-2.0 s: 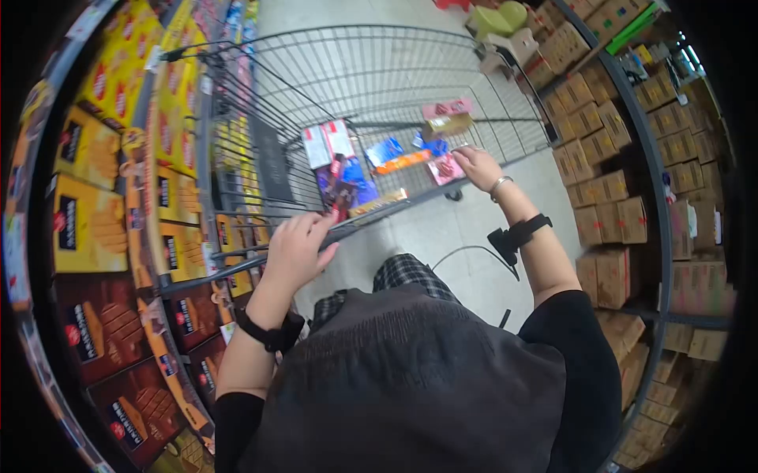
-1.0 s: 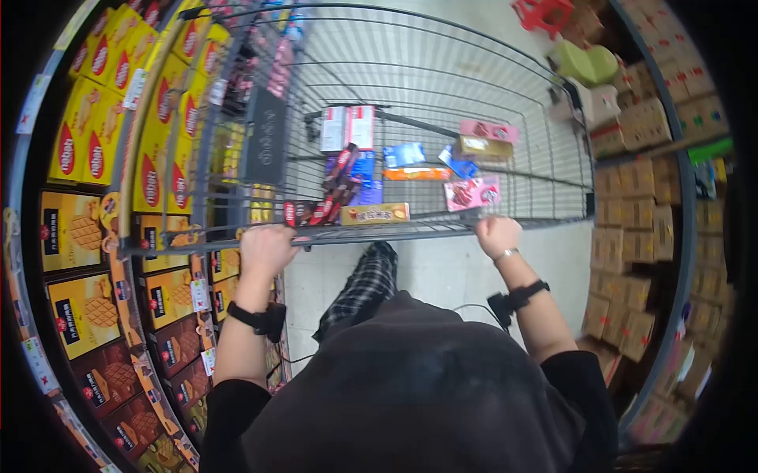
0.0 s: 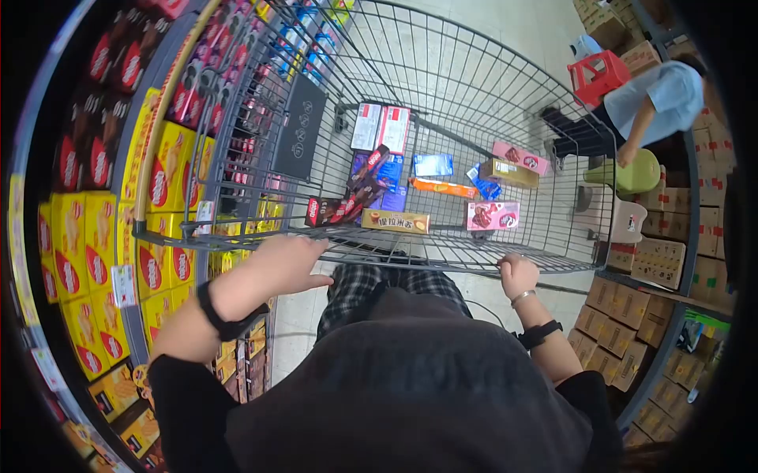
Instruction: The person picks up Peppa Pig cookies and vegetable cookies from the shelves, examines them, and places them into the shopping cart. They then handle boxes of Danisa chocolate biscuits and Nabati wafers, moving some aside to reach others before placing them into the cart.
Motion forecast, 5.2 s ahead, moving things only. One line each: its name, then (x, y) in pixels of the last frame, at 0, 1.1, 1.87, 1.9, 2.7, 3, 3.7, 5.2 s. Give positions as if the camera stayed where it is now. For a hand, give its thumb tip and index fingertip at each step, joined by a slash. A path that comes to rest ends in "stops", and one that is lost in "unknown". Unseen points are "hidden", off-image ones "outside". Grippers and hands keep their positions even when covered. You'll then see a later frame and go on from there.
brown Nabati wafer box: (367, 127) (375, 92) (387, 92) (387, 92) (461, 159) (465, 177) (465, 188) (479, 92)
pink Nabati wafer box: hidden hidden (383, 77) (383, 77) (383, 77) (382, 95) (383, 90) (338, 64)
left hand: (332, 276)/(323, 243) (383, 111)/(376, 100) (368, 92)/(389, 98) (370, 92)/(389, 100) (406, 114)/(401, 110) (381, 118)/(365, 103) (377, 98)/(376, 104) (323, 96)/(343, 91)
right hand: (505, 264)/(503, 267) (477, 184)/(481, 195) (480, 188)/(483, 196) (481, 190)/(484, 198) (484, 153)/(485, 162) (486, 171)/(496, 182) (466, 197)/(487, 194) (480, 99)/(492, 93)

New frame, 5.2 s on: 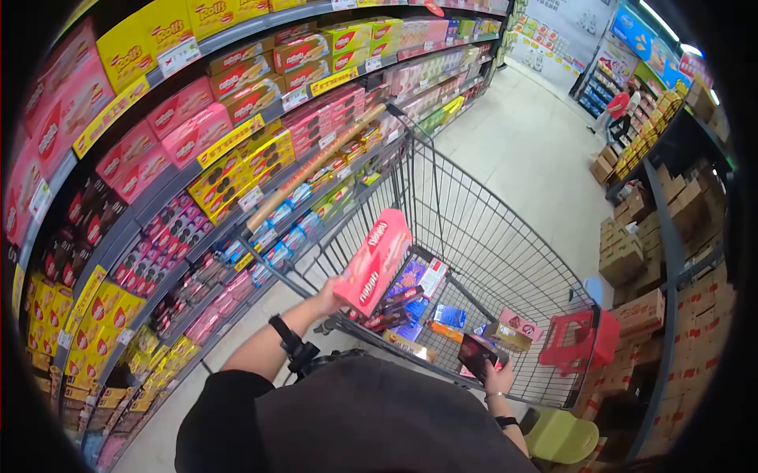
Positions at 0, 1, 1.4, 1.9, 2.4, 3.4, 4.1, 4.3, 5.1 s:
brown Nabati wafer box: (482, 357) (521, 262) (528, 242) (521, 169) (438, 180) (282, 210) (218, 186) (209, 194) (100, 203)
pink Nabati wafer box: (374, 261) (450, 177) (454, 139) (414, 188) (366, 252) (127, 205) (129, 182) (135, 180) (144, 171)
left hand: (338, 279)/(360, 286) (437, 176)/(447, 191) (438, 152)/(456, 152) (374, 197)/(392, 188) (307, 268)/(335, 253) (102, 222)/(119, 223) (99, 187)/(108, 196) (121, 200)/(107, 202) (87, 218)/(67, 218)
right hand: (477, 365)/(493, 363) (528, 266)/(539, 260) (532, 244)/(541, 239) (536, 173)/(537, 170) (465, 143)/(453, 141) (294, 173)/(287, 170) (223, 149)/(220, 151) (215, 156)/(213, 157) (90, 184)/(95, 170)

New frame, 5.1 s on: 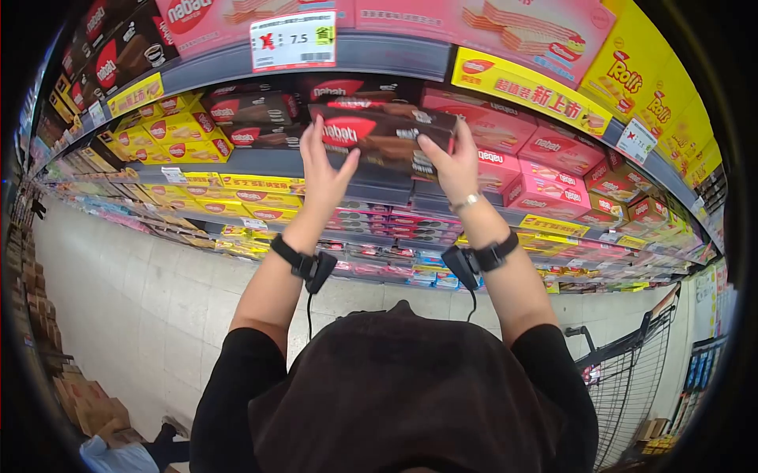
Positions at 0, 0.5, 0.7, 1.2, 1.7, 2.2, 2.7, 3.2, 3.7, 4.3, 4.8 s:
wire shopping cart: (622, 384) (622, 384) (622, 384) (622, 384) (622, 384) (653, 405) (621, 413) (589, 408) (566, 395) stops
brown Nabati wafer box: (383, 140) (347, 109) (345, 109) (350, 117) stops
pair of brown Nabati wafer boxes: (569, 399) (569, 399) (569, 399) (569, 399) (569, 399) (569, 399) (569, 399) (569, 399) (532, 385) (527, 401) (572, 392)
left hand: (357, 154)/(319, 118) (327, 127)/(296, 98) (323, 125)/(277, 105) (336, 130)/(297, 112) (487, 265)/(491, 239) (587, 366)/(600, 353) (610, 388)/(621, 382) (590, 371)/(591, 369) (577, 361)/(579, 362) (574, 363)/(576, 363) (574, 379)/(580, 365)
right hand: (422, 138)/(438, 119) (392, 121)/(402, 86) (396, 128)/(394, 92) (390, 190)/(391, 176) (596, 398)/(604, 394) (613, 420)/(617, 420) (591, 432)/(591, 435) (622, 392)/(618, 386) (520, 394)/(531, 377) (528, 405)/(534, 396) (579, 411)/(591, 394)

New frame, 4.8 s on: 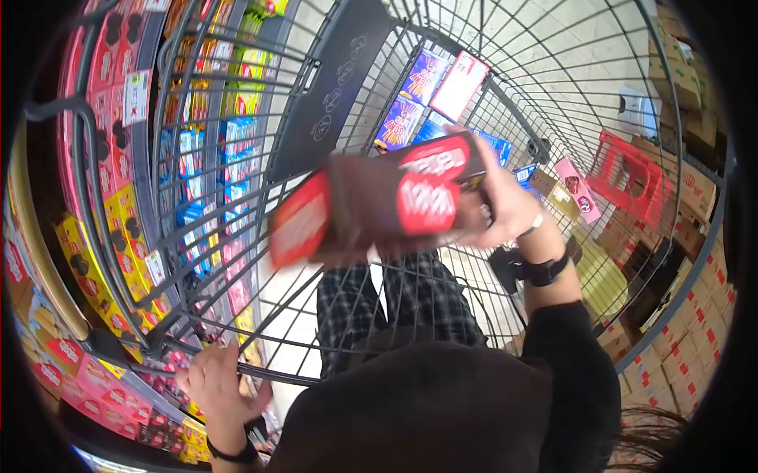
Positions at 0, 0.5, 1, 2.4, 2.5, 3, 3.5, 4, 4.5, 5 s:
pair of brown Nabati wafer boxes: (385, 201) (237, 330) (210, 416) (217, 422) (220, 422) (216, 430) (214, 434) (211, 429) (210, 433) (205, 428)
brown Nabati wafer box: (336, 188) (336, 188) (386, 182) (224, 462) (222, 459) (176, 450) (170, 437) (168, 432) (179, 450) (184, 458)
left hand: (260, 377)/(229, 346) (278, 397)/(254, 340) (238, 416)/(216, 372) (230, 445)/(222, 434) (229, 443)/(222, 432) (224, 446)/(219, 437) (224, 450)/(215, 440) (223, 448)/(211, 438) (221, 452)/(208, 443) (219, 454)/(204, 443)
right hand: (458, 242)/(449, 128) (375, 347)/(304, 193) (389, 181)/(392, 186) (223, 449)/(219, 454) (224, 447)/(215, 450) (175, 433)/(165, 451) (169, 422)/(156, 439) (169, 421)/(156, 433) (178, 440)/(175, 444) (198, 455)/(189, 450)

